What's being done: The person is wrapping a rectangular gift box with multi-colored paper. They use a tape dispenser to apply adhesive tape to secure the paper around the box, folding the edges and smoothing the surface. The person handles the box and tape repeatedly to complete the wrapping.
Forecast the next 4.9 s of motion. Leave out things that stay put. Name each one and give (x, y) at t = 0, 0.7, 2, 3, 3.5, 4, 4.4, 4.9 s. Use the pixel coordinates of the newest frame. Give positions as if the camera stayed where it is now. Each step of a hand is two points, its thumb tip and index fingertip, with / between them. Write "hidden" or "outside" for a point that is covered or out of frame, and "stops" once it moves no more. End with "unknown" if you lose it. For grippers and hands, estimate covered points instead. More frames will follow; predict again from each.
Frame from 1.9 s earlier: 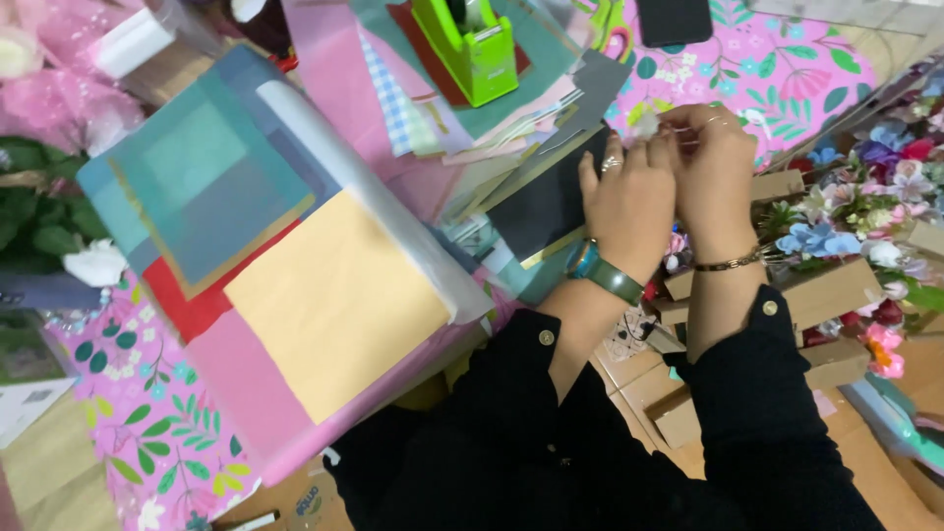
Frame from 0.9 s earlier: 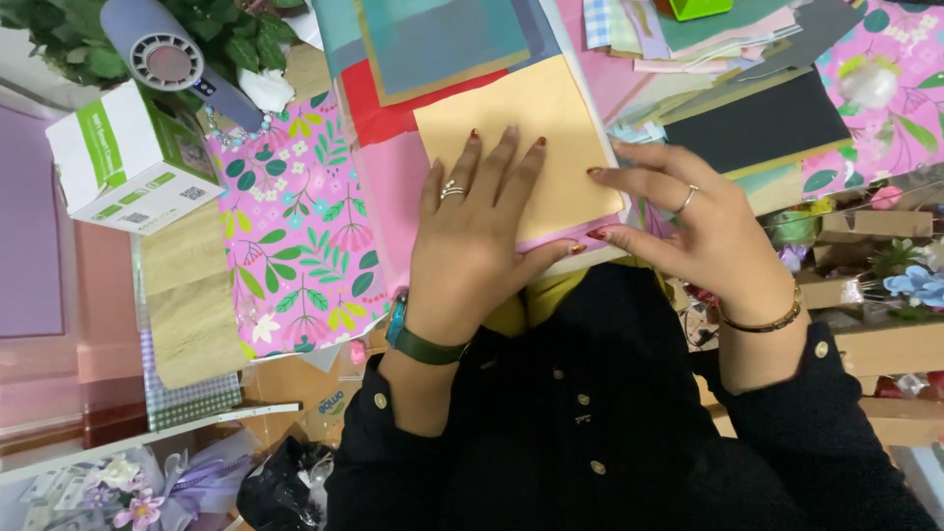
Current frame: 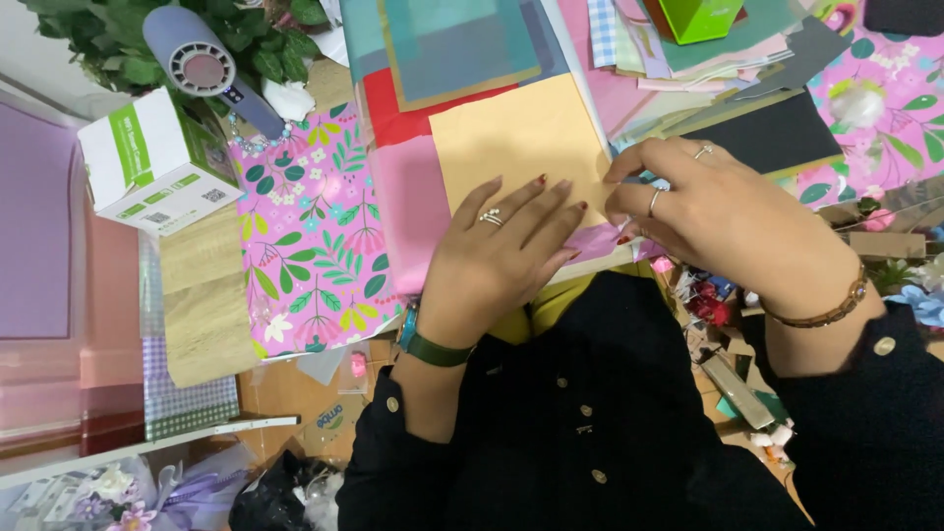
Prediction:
box wrapped in multi-colored paper: (479, 118) (475, 126) (481, 124) (479, 129) (474, 124) (470, 123) (466, 127) (462, 131)
left hand: (581, 241)/(578, 205) (588, 226)/(573, 194) (581, 229)/(571, 195) (577, 226)/(567, 195) (601, 227)/(588, 218) (607, 221)/(639, 208) (613, 225)/(609, 222) (598, 217)/(603, 208)
right hand: (632, 214)/(614, 203) (626, 212)/(623, 212) (641, 231)/(631, 229) (618, 229)/(613, 232) (602, 263)/(626, 238) (625, 248)/(655, 251) (629, 241)/(671, 219) (639, 234)/(668, 215)

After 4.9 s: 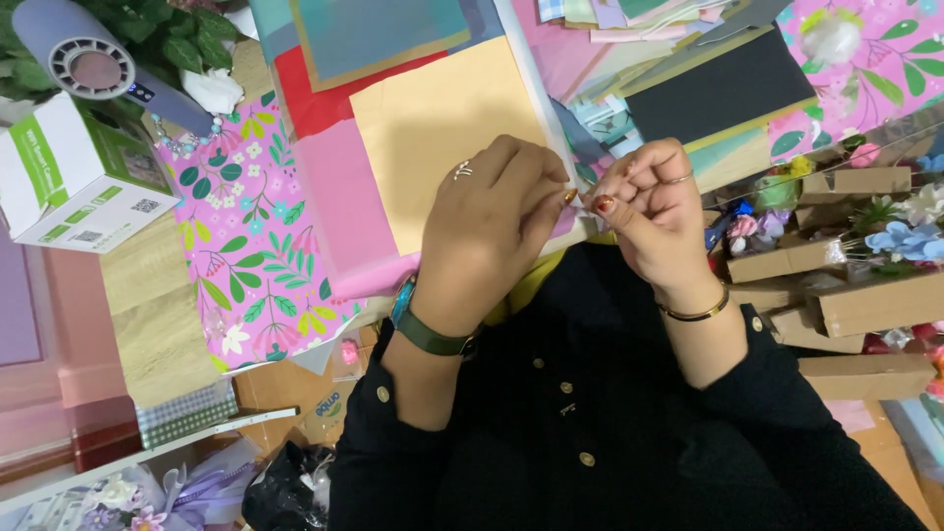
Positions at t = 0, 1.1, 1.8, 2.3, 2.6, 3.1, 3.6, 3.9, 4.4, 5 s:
box wrapped in multi-colored paper: (406, 100) (403, 97) (403, 91) (403, 94) (411, 81) stops
crumpled ball of tape: (832, 37) (832, 37) (832, 37) (832, 37) (832, 37) (832, 37) (836, 26) (838, 19) (810, 34) (827, 38)
small piece of clear tape: (584, 205) (588, 193) (598, 174) (668, 138) (780, 83) (874, 3) hidden hidden hidden hidden
left hand: (551, 189)/(555, 180) (571, 171)/(547, 179) (571, 178)/(551, 175) (568, 179)/(544, 181) (738, 234)/(734, 218) (811, 86)/(823, 81) (815, 76)/(839, 29) (801, 97)/(830, 43) (796, 100)/(798, 66) (654, 152)/(610, 98)
right hand: (603, 201)/(634, 178) (607, 198)/(634, 166) (616, 181)/(646, 166) (677, 146)/(709, 133) (803, 95)/(845, 73) (866, 32)/outside (891, 39)/outside (881, 12)/outside (828, 35)/(833, 21) (847, 54)/(845, 32)

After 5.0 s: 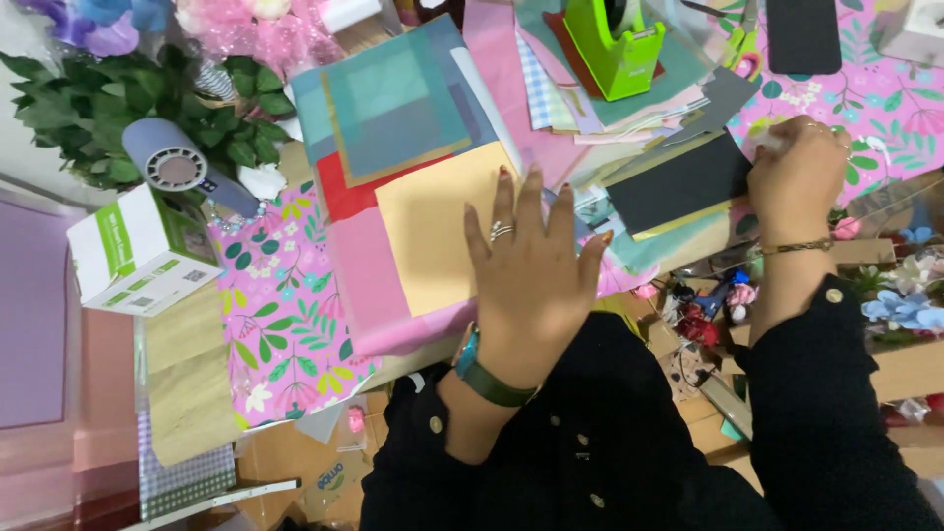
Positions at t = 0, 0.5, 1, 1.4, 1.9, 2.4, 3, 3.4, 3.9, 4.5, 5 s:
box wrapped in multi-colored paper: (420, 184) (420, 184) (409, 165) (437, 151) (400, 166) (370, 179) (393, 174) (397, 197) stops
white paper sheet: (494, 125) (494, 125) (477, 97) (444, 118) (386, 152) (372, 164) (479, 187) (493, 249) (488, 218) (497, 208) (493, 230)
left hand: (605, 237)/(569, 196) (406, 276)/(359, 231) (384, 274)/(374, 241) (383, 268)/(378, 220) (398, 273)/(320, 213) (345, 278)/(282, 217) (422, 291)/(417, 235) (393, 326)/(435, 286) (399, 322)/(435, 292) (436, 287)/(424, 287) (430, 297)/(413, 283)
right hand: (780, 154)/(776, 137) (554, 221)/(541, 164) (516, 198)/(491, 148) (481, 257)/(466, 156) (466, 283)/(470, 152) (439, 332)/(457, 191) (509, 212)/(511, 193) (515, 270)/(511, 238) (560, 163)/(548, 131) (547, 167)/(538, 161) (545, 163)/(548, 190)

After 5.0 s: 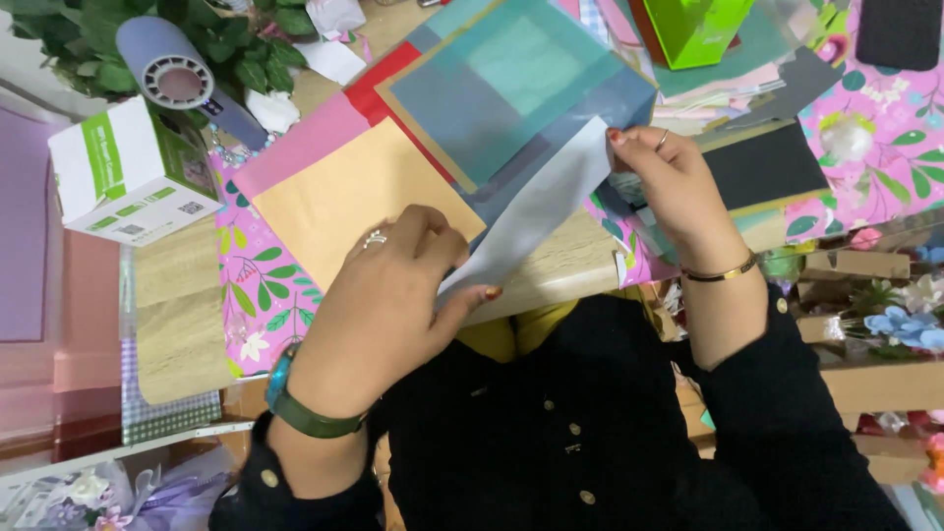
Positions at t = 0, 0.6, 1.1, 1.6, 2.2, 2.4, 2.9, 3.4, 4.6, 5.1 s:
box wrapped in multi-colored paper: (443, 155) (445, 137) (447, 137) (447, 131) (442, 135) (442, 131) (442, 144) (451, 122) (439, 123) (436, 123)
white paper sheet: (543, 207) (503, 250) (493, 257) (493, 260) (493, 259) (494, 256) (494, 261) (497, 248) (489, 250) (485, 251)
left hand: (475, 276)/(456, 258) (546, 146)/(571, 138) (569, 170)/(581, 141) (581, 180)/(579, 144) (572, 174)/(590, 135) (572, 174)/(592, 133) (573, 172)/(597, 128) (576, 159)/(605, 118) (570, 153)/(598, 120) (604, 130)/(599, 130)
right hand: (612, 136)/(609, 168) (667, 125)/(672, 105) (631, 123)/(627, 89) (626, 124)/(621, 88) (626, 122)/(622, 96) (626, 122)/(623, 95) (626, 125)/(622, 100) (638, 96)/(613, 85) (658, 103)/(607, 79) (638, 110)/(615, 77)

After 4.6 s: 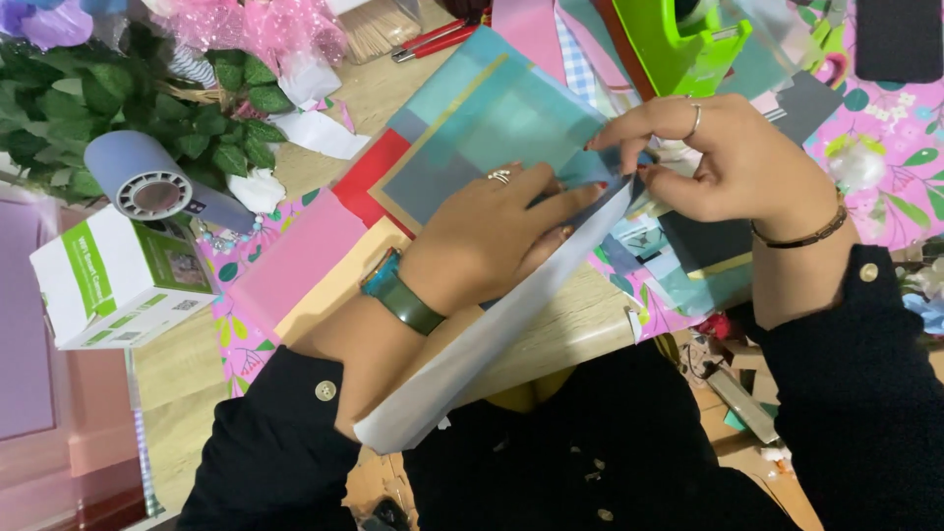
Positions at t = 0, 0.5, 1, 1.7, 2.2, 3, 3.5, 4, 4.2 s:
box wrapped in multi-colored paper: (428, 207) (424, 205) (434, 203) (425, 211) (424, 212) (422, 234) stops
white paper sheet: (494, 324) (489, 323) (487, 327) (489, 323) (490, 317) (573, 312) stops
crumpled ball of tape: (857, 165) (857, 165) (857, 165) (857, 165) (857, 165) (857, 165) (880, 159) (875, 150) (867, 156)
small piece of clear tape: hidden hidden (635, 184) (634, 182) (646, 203) (834, 200) (903, 172) hidden hidden
left hand: (568, 230)/(595, 193) (602, 201)/(596, 197) (595, 200)/(586, 204) (601, 190)/(601, 194) (596, 192)/(598, 197) (789, 171)/(783, 202) (847, 206)/(865, 146) (846, 183)/(853, 135) (842, 181)/(854, 145)
right hand: (656, 167)/(600, 148) (636, 176)/(608, 146) (645, 198)/(640, 188) (651, 190)/(647, 188) (655, 222)/(648, 220) (850, 207)/(906, 190) (909, 180)/outside (867, 174)/(917, 128) (875, 169)/(931, 120)

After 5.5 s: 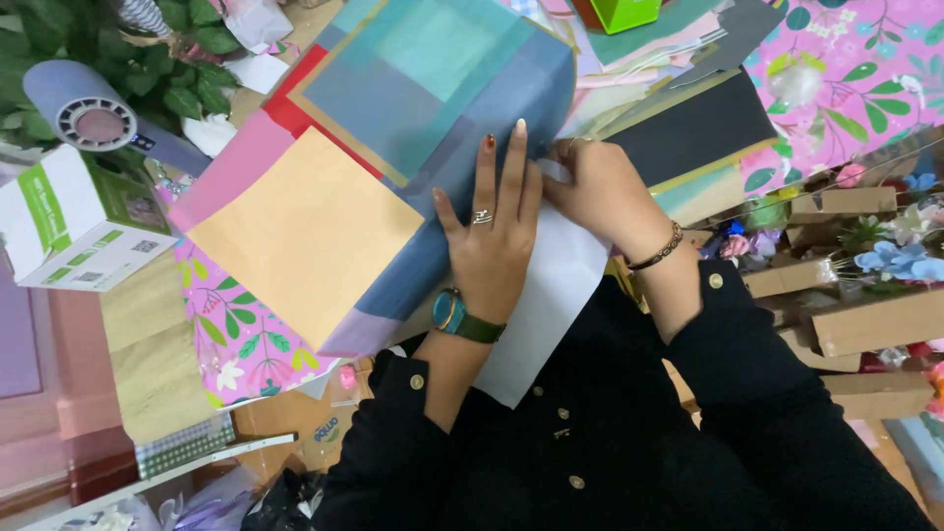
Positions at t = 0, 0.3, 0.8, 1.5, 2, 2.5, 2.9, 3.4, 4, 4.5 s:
box wrapped in multi-colored paper: (383, 170) (381, 168) (361, 182) (364, 187) (375, 199) (382, 189) (380, 182) (377, 179) stops
left hand: (530, 176)/(529, 159) (526, 172)/(519, 146) (496, 136)/(483, 147) (470, 141)/(485, 142) (521, 154)/(514, 169) (531, 154)/(515, 163) (522, 150)/(513, 166) (517, 149)/(511, 167) (515, 142)/(508, 164) (524, 146)/(512, 169)
right hand: (535, 174)/(550, 169) (542, 175)/(544, 175) (536, 170)/(543, 181) (557, 168)/(558, 186) (567, 183)/(562, 199) (574, 185)/(561, 188) (572, 188)/(563, 182) (566, 181)/(568, 186) (573, 176)/(558, 187) (573, 167)/(573, 192)

